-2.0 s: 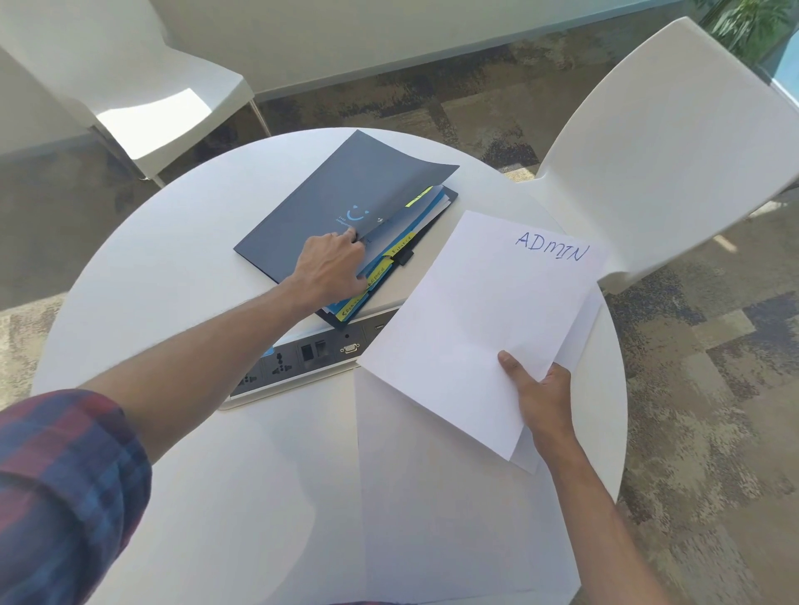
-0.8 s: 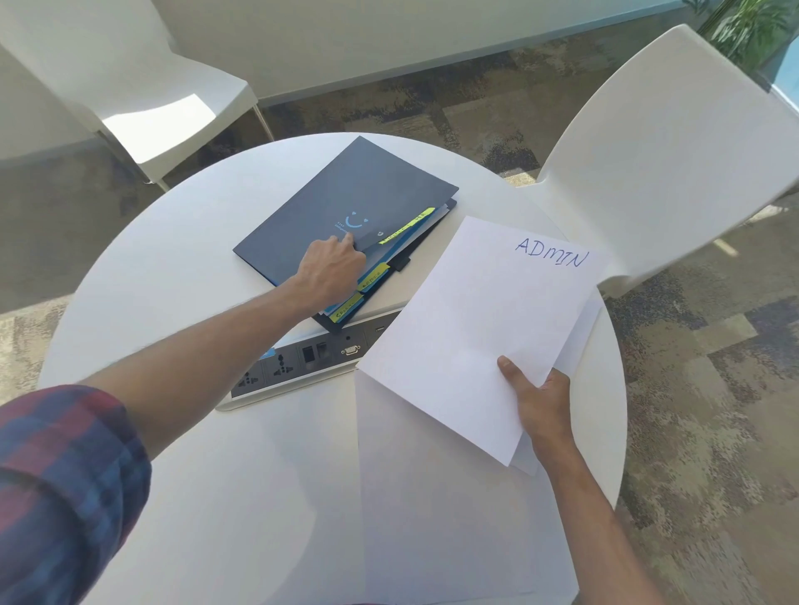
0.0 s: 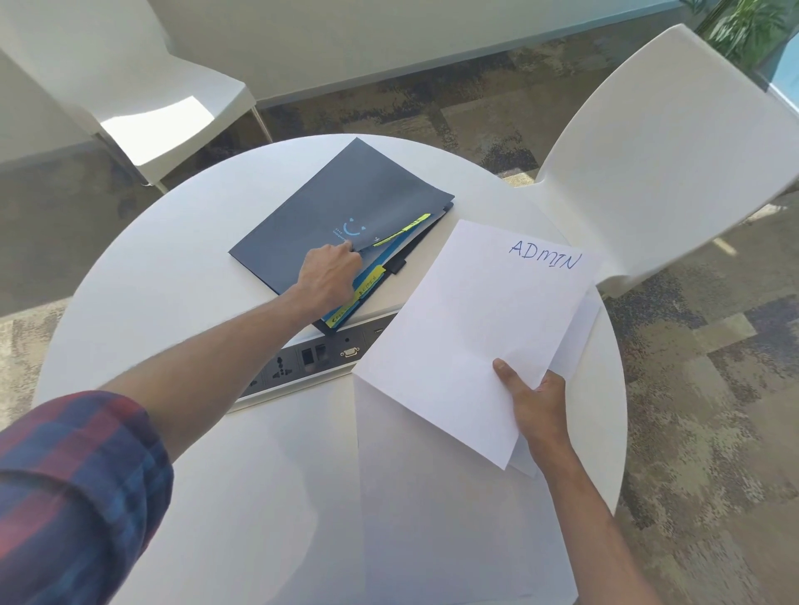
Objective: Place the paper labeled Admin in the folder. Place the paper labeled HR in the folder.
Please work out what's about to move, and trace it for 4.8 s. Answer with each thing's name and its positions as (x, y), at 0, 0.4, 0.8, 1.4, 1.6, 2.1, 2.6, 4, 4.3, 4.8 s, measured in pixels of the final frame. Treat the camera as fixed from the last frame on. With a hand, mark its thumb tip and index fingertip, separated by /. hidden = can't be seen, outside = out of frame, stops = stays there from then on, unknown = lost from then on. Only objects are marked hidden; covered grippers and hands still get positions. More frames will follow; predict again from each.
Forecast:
dark blue expanding folder: (342, 230) (341, 226) (339, 222) (356, 239) (361, 246) (363, 251) (371, 251) (326, 276) stops
white paper labeled ADMIN: (476, 334) (458, 324) (428, 294) (410, 267) (400, 271) (405, 259) (411, 257) hidden hidden hidden
paper labeled HR in dark blue: (573, 343) (573, 343) (573, 343) (573, 343) (573, 343) (573, 343) (573, 343) (573, 343) (573, 343) (525, 387)
left hand: (345, 278)/(344, 269) (325, 257)/(331, 263) (323, 247)/(326, 254) (345, 264)/(346, 272) (349, 268)/(352, 275) (361, 272)/(362, 278) (384, 279)/(375, 288) (395, 391)/(385, 367) (417, 439)/(400, 406) (426, 386)/(412, 378)
right hand: (498, 360)/(498, 362) (482, 347)/(482, 344) (456, 313)/(459, 304) (422, 279)/(429, 274) (398, 275)/(412, 279) (387, 279)/(404, 280) (395, 279)/(394, 282) (462, 435)/(457, 424) (480, 486)/(480, 455) (488, 478)/(482, 457)

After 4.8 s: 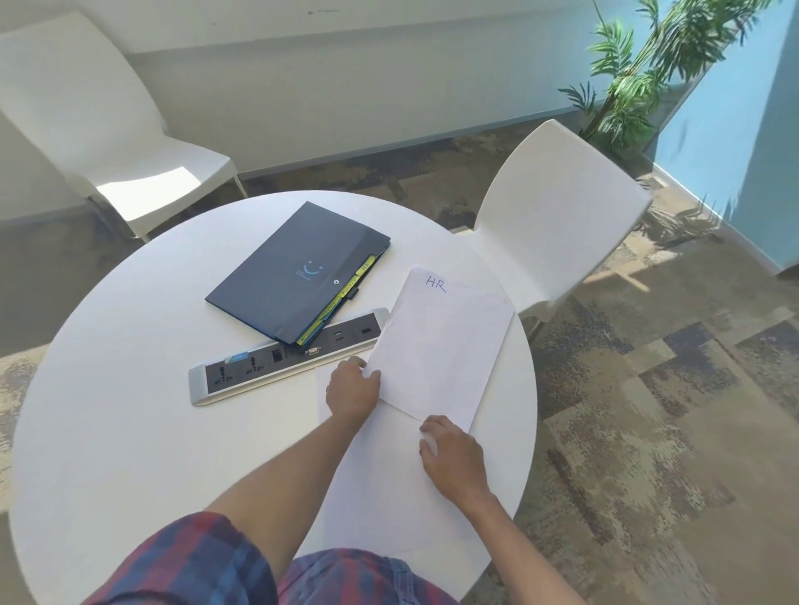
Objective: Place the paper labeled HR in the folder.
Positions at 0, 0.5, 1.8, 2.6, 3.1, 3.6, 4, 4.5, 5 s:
paper labeled HR in dark blue: (441, 348) (447, 351) (457, 366) (408, 386) (312, 402) (310, 389) (321, 387) (333, 353) (333, 349)
paper labeled HR in teal: hidden hidden (388, 391) (388, 391) (388, 391) (449, 365) (448, 363) (437, 331) (422, 401)
left hand: (375, 371)/(365, 368) (383, 376)/(383, 379) (370, 394)/(374, 378) (351, 387)/(367, 391) (269, 421)/(276, 408) (268, 407)/(276, 397) (277, 400)/(286, 393) (285, 356)/(291, 362) (269, 362)/(259, 343)
right hand: (425, 437)/(422, 424) (460, 398)/(496, 401) (520, 404)/(523, 398) (455, 451)/(449, 433) (412, 434)/(414, 434) (458, 396)/(491, 401) (467, 391)/(471, 391) (427, 386)/(419, 370) (405, 395)/(383, 386)

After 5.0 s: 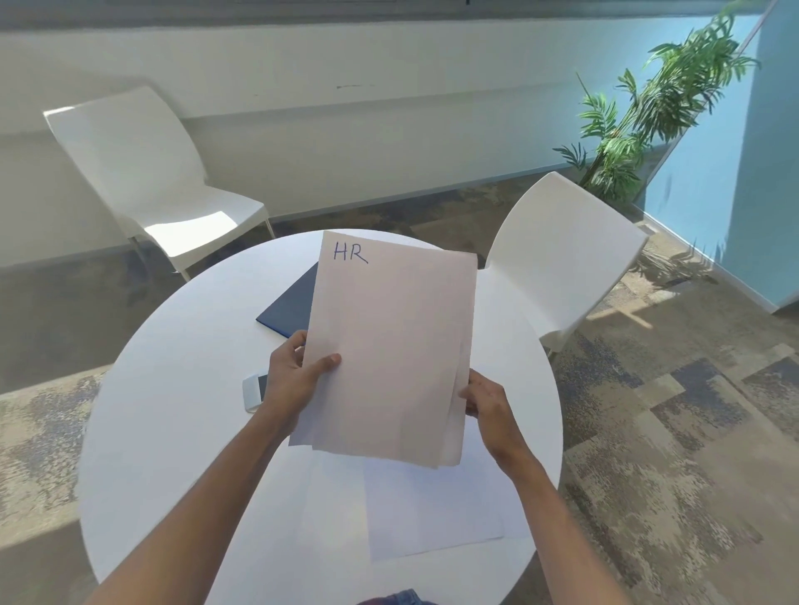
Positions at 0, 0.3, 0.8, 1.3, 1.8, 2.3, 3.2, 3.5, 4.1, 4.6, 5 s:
dark blue expanding folder: (292, 306) (292, 306) (292, 306) (292, 306) (292, 306) (292, 306) (292, 306) (292, 306) (292, 306) (363, 260) (368, 252)
paper labeled HR in dark blue: (390, 349) (387, 360) (356, 370) (357, 406) (355, 416) (360, 426) (382, 395) (382, 375) (435, 350) (450, 352) (445, 349)
left hand: (339, 357)/(330, 342) (346, 371)/(332, 340) (322, 373)/(322, 354) (330, 374)/(328, 363) (328, 394)/(322, 378) (332, 389)/(328, 375) (339, 386)/(342, 387) (344, 370)/(348, 373) (353, 323)/(355, 326) (370, 325)/(347, 306) (364, 306)/(365, 285)
right hand: (457, 384)/(436, 379) (428, 380)/(430, 370) (400, 396)/(403, 406) (395, 386)/(404, 389) (388, 408)/(400, 404) (385, 408)/(402, 399) (424, 353)/(431, 352) (412, 384)/(414, 376) (453, 369)/(456, 367) (469, 366)/(470, 367) (463, 362)/(465, 363)

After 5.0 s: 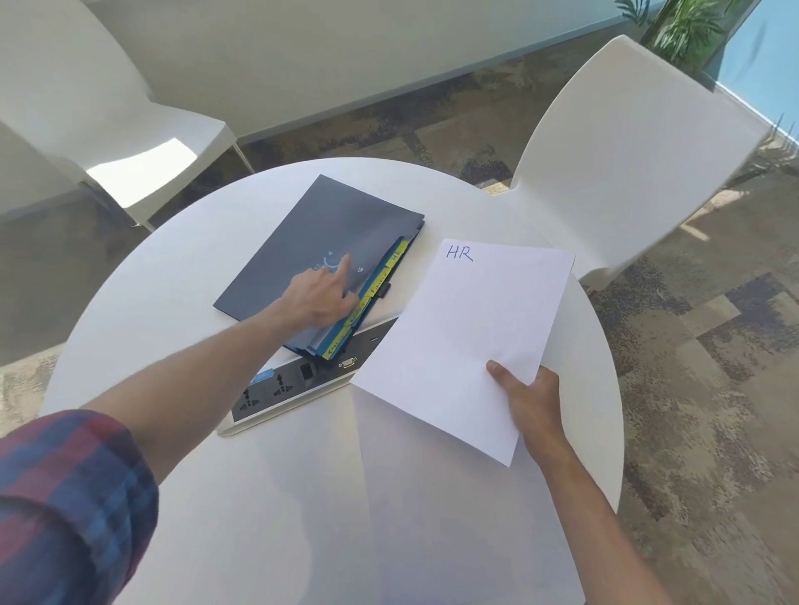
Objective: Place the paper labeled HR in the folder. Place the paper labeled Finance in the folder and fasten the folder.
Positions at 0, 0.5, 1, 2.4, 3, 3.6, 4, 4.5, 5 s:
dark blue expanding folder: (321, 259) (318, 262) (319, 262) (312, 266) (309, 271) (336, 284) (337, 286) (348, 293) (338, 282)
paper labeled HR in dark blue: (466, 343) (467, 343) (468, 344) (439, 331) (402, 301) (379, 292) (383, 283) (400, 267) (398, 258)
left hand: (352, 284)/(351, 250) (349, 281)/(337, 283) (356, 294)/(341, 273) (312, 281)/(359, 251) (318, 296)/(339, 279) (332, 296)/(355, 279) (344, 299)/(364, 277) (358, 309)/(374, 293) (373, 301)/(365, 287)
right hand: (492, 363)/(494, 363) (492, 363)/(494, 362) (493, 364)/(496, 365) (465, 346)/(466, 347) (428, 318)/(431, 312) (380, 299)/(386, 306) (385, 308)/(383, 300) (380, 292)/(377, 306) (396, 307)/(397, 300)

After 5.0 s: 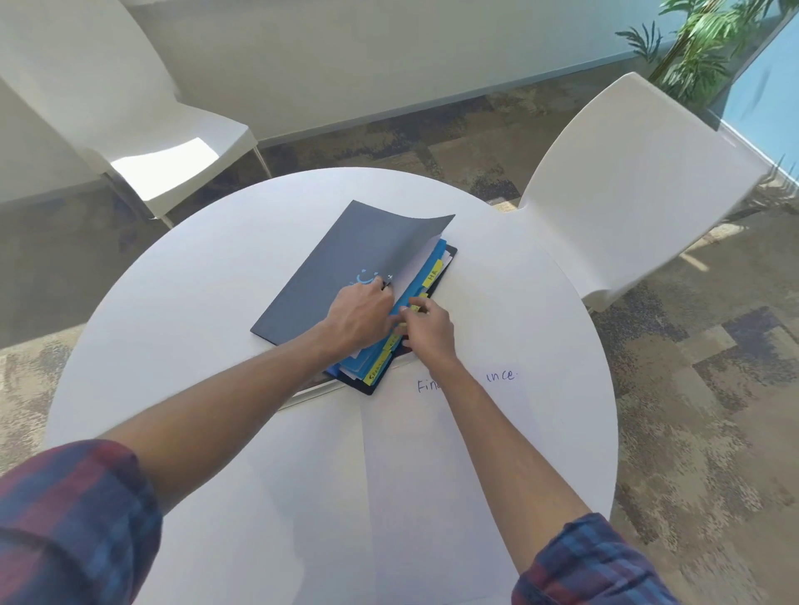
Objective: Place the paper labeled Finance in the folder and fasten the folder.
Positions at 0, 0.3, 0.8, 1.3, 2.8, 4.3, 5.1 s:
dark blue expanding folder: (353, 284) (334, 273) (326, 289) stops
white paper labeled Finance: (434, 484) (434, 484) (434, 484) (434, 484) (432, 495) (428, 517) (319, 524)
white paper labeled Finance: (514, 418) (514, 418) (514, 418) (514, 418) (514, 418) (514, 418) (473, 469)
left hand: (386, 305)/(379, 290) (368, 316)/(375, 288) (410, 513)/(397, 463) (416, 565)/(399, 484) (412, 563)/(397, 485) (372, 526)/(373, 483) (272, 505)/(278, 504)
right hand: (407, 311)/(408, 305) (441, 365)/(438, 353) (518, 483)/(539, 463) (493, 506)/(531, 483) (448, 501)/(510, 479) (498, 508)/(491, 483) (496, 496)/(541, 481)

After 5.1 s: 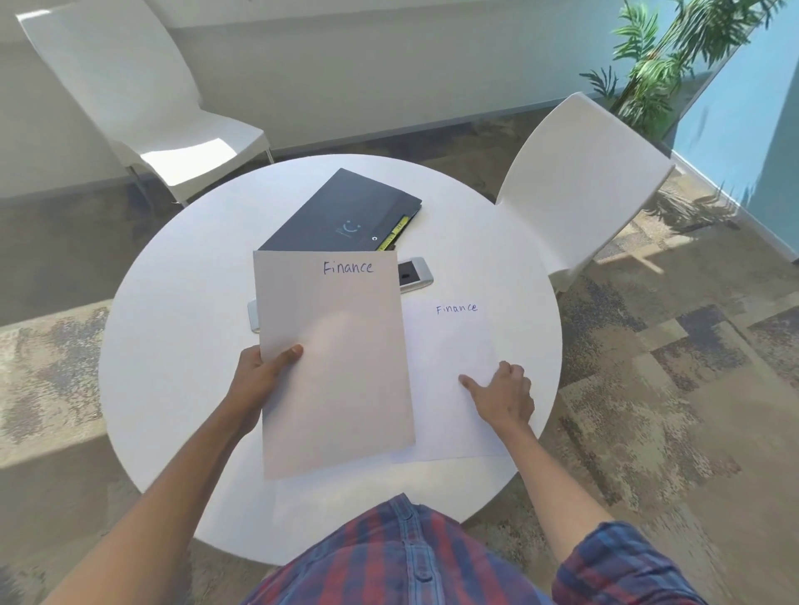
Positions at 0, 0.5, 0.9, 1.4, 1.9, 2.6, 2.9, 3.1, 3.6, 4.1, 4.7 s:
white paper labeled Finance: (335, 361) (330, 345) (341, 343) (312, 359) (298, 364) (290, 369) (298, 368) (301, 368) (300, 371) (334, 357) (353, 315)
white paper labeled Finance: (449, 379) (445, 374) (435, 397) (400, 394) (391, 382) (391, 386) (396, 382) (399, 377) (397, 378) (417, 353) (424, 231)
left hand: (300, 348)/(304, 349) (295, 333)/(302, 334) (305, 329)/(310, 331) (276, 347)/(280, 348) (263, 351)/(268, 352) (256, 354)/(260, 357) (263, 355)/(269, 356) (266, 355)/(272, 356) (267, 356)/(273, 356) (299, 338)/(303, 339) (313, 300)/(323, 298)
right hand: (465, 379)/(501, 374) (458, 376)/(482, 378) (457, 353)/(463, 348) (390, 389)/(430, 378) (394, 387)/(443, 386) (371, 392)/(409, 365) (384, 388)/(429, 380) (386, 387)/(422, 384) (392, 378)/(412, 369) (394, 349)/(383, 350) (412, 293)/(394, 312)

